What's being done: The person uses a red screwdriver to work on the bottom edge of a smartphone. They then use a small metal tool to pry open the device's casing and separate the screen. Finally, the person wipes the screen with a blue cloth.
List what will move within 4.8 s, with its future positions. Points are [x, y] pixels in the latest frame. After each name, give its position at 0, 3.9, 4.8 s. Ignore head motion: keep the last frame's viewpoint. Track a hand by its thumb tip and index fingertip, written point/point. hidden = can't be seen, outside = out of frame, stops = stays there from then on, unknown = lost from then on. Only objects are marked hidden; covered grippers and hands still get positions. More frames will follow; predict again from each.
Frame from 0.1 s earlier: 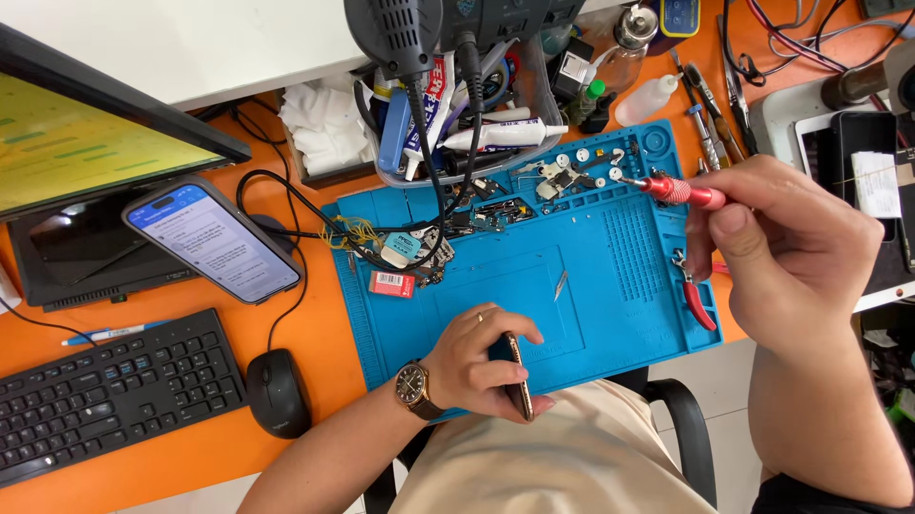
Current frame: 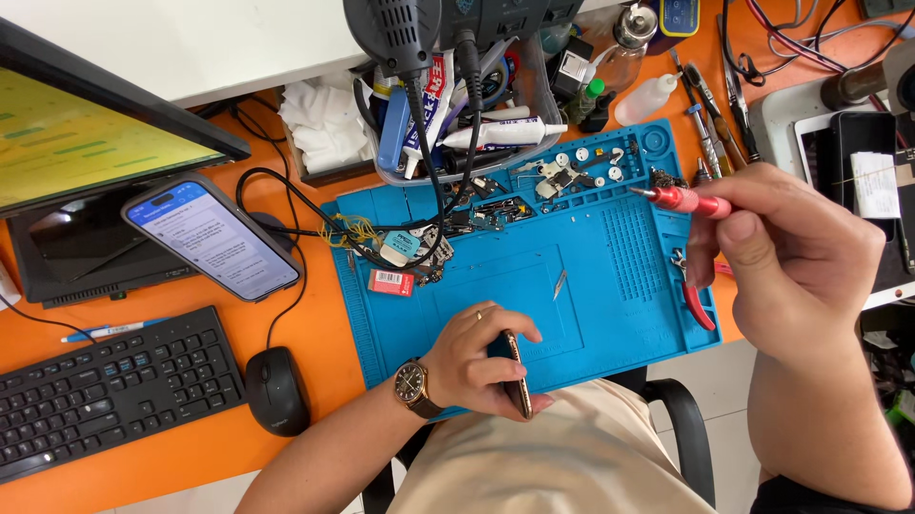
red screwdriver: [689, 201] [743, 394] [679, 377]
left hand: [550, 412]/[522, 378] [545, 409]/[527, 323] [545, 411]/[526, 325]
right hand: [730, 225]/[695, 204] outside/[774, 444] [713, 410]/[706, 397]

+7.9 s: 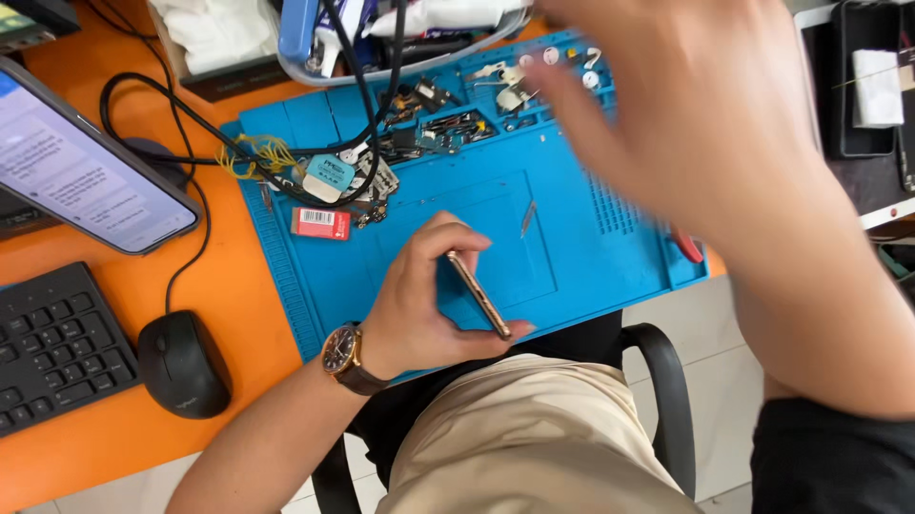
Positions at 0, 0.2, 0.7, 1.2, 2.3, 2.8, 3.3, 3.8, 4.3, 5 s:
gold smartphone with black screen: [475, 294] [472, 283] [448, 300] [433, 298] [430, 301] [430, 301] [430, 301] [430, 301] [437, 306] [436, 306]
double-edge razor blade: [380, 178] [380, 178] [380, 178] [380, 178] [380, 178] [380, 178] [380, 178] [380, 178] [380, 178] [483, 211]
red-handled cutting pliers: [688, 244] [688, 244] [688, 244] [688, 244] [688, 244] [688, 244] [688, 244] [684, 202] [725, 114] [728, 118]
left hand: [526, 335]/[484, 249] [525, 331]/[489, 248] [502, 341]/[504, 250] [508, 314]/[501, 250] [517, 419]/[508, 378] [516, 468]/[525, 414] [480, 393]/[491, 384] [512, 401]/[518, 390] [447, 349]/[405, 291] [445, 350]/[391, 289]
right hand: [537, 122]/[538, 51] [591, 497]/[584, 381] outside [566, 433]/[547, 401] [663, 272]/[643, 246] [690, 296]/[677, 258] [680, 320]/[692, 286] [662, 241]/[682, 215] [709, 141]/[721, 117] [412, 168]/[425, 157]

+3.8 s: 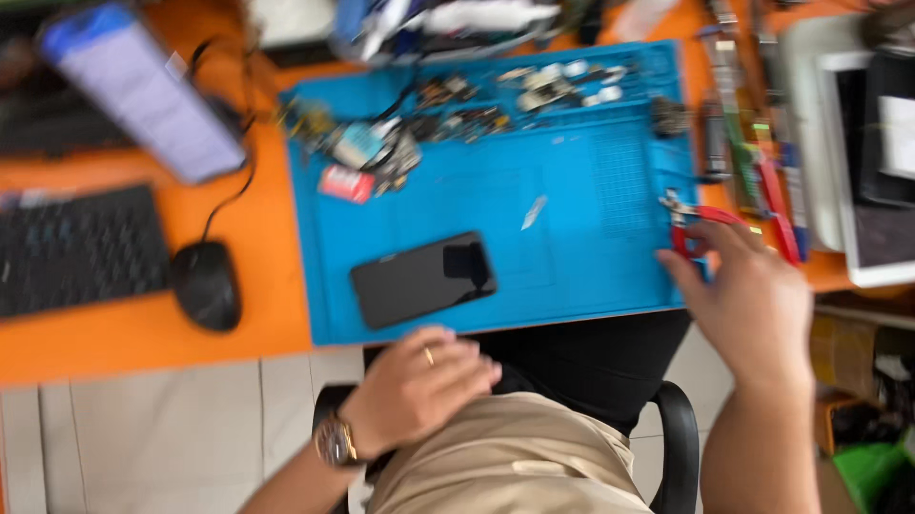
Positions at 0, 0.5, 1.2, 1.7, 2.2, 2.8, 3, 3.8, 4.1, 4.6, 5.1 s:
gold smartphone with black screen: [423, 280] [433, 282] [431, 281] [440, 278] [468, 275] stops
double-edge razor blade: [408, 151] [408, 151] [490, 199] [552, 235] [522, 257] [480, 238] [480, 238] [483, 237] [481, 235] [482, 236] hidden
red-handled cutting pliers: [692, 224] [748, 149] [734, 156] stops
left hand: [487, 384]/[494, 373] [435, 323]/[406, 260] [432, 323]/[393, 254] [439, 321]/[399, 256] [461, 321]/[434, 255] stops
right hand: [666, 260]/[691, 239] [731, 173]/[746, 152] [433, 154]/[447, 146] [562, 258]/[565, 247] [531, 271]/[526, 253] [495, 240]/[492, 236] [495, 241]/[491, 236] [500, 239]/[497, 236] [497, 240]/[493, 235] stops

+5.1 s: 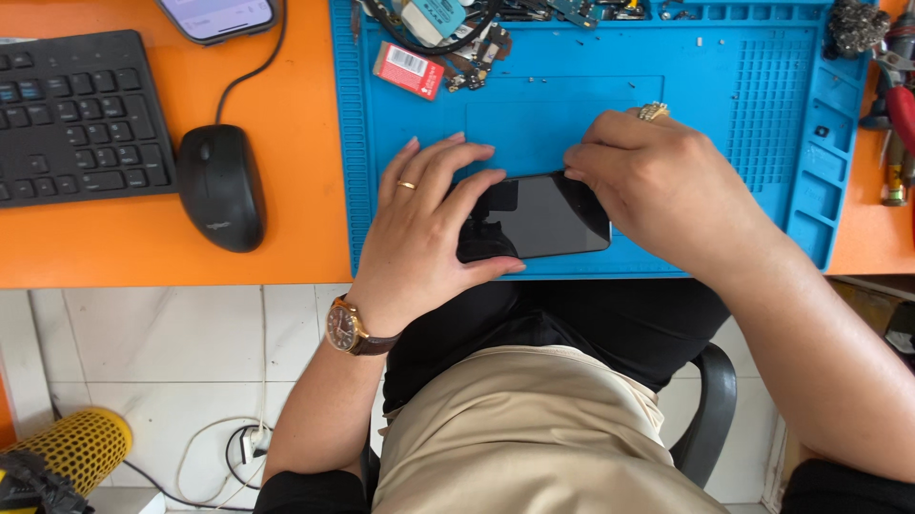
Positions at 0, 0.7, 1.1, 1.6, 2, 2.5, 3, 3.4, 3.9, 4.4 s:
gold smartphone with black screen: [529, 216] [529, 217] [527, 218] [538, 219] [535, 229] [535, 236] [537, 240] [533, 244] [537, 246] [554, 244]
double-edge razor blade: hidden hidden hidden [575, 200] [572, 227] [547, 233] hidden hidden hidden hidden
left hand: [527, 272]/[501, 183] [526, 271]/[502, 185] [527, 271]/[502, 185] [523, 264]/[495, 201] [529, 262]/[504, 210] [539, 263]/[508, 220] [535, 253]/[515, 229] [515, 255]/[517, 262] [524, 258]/[534, 266] [533, 255]/[531, 264]
right hand: [588, 170]/[571, 173] [570, 178]/[569, 178] [543, 184]/[542, 179] [588, 197]/[613, 206] [594, 220]/[599, 226] [557, 239]/[576, 227] [560, 249]/[583, 240] [558, 254]/[581, 250] [562, 255]/[588, 262] [634, 239]/[616, 258]

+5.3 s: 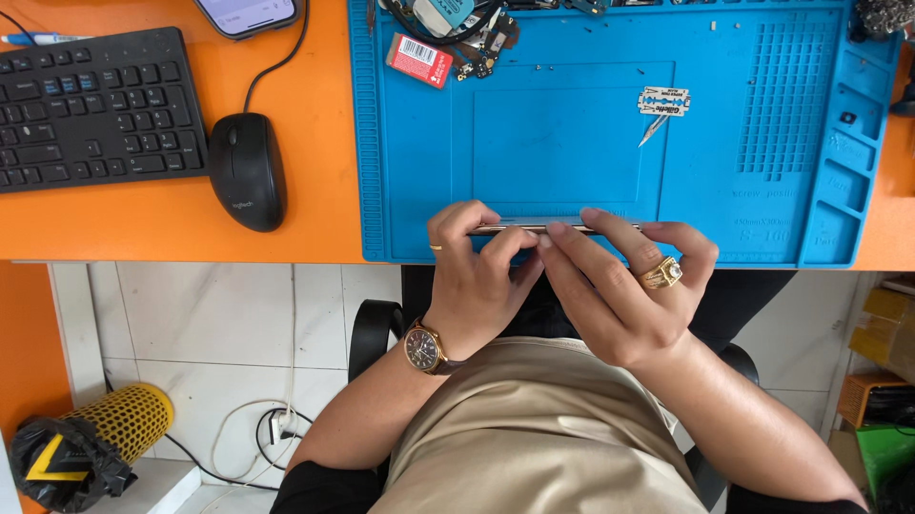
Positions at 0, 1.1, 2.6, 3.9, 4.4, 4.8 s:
gold smartphone with black screen: [555, 227] [556, 228] [561, 225] [541, 238] [544, 240] [569, 242]
clear needle-tip squeeze bottle: hidden hidden hidden outside outside [808, 155]
left hand: [541, 242]/[526, 243] [555, 241]/[524, 241] [540, 237]/[531, 247] [529, 246]/[524, 264] [550, 249]/[521, 253] [575, 260]/[547, 262]
right hand: [560, 247]/[547, 256] [621, 247]/[617, 253] [575, 275]/[560, 279] outside outside unknown

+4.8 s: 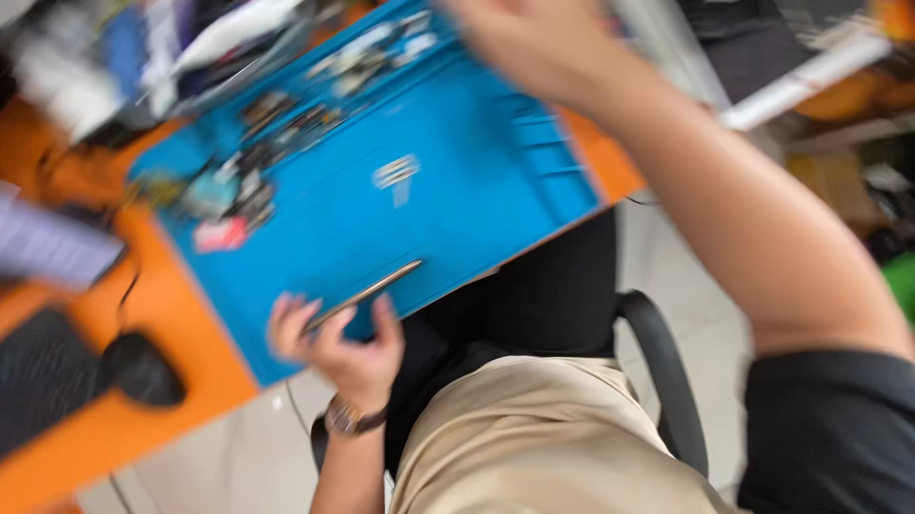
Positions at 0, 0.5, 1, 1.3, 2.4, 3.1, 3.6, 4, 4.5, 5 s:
gold smartphone with black screen: [357, 298] [365, 271] [366, 275] [371, 276] [342, 294] [343, 290] [346, 279] [335, 282] [340, 273] [340, 274]
clear needle-tip squeeze bottle: [331, 201] [338, 325] [312, 323] [307, 317] hidden hidden hidden hidden hidden hidden
left hand: [375, 308]/[343, 323] [373, 275]/[356, 292] [373, 275]/[361, 291] [370, 281]/[360, 296] [369, 295]/[326, 317] [372, 293]/[344, 310] [383, 287]/[363, 304] [373, 290]/[345, 299] [359, 295]/[333, 302] [362, 292]/[335, 302]

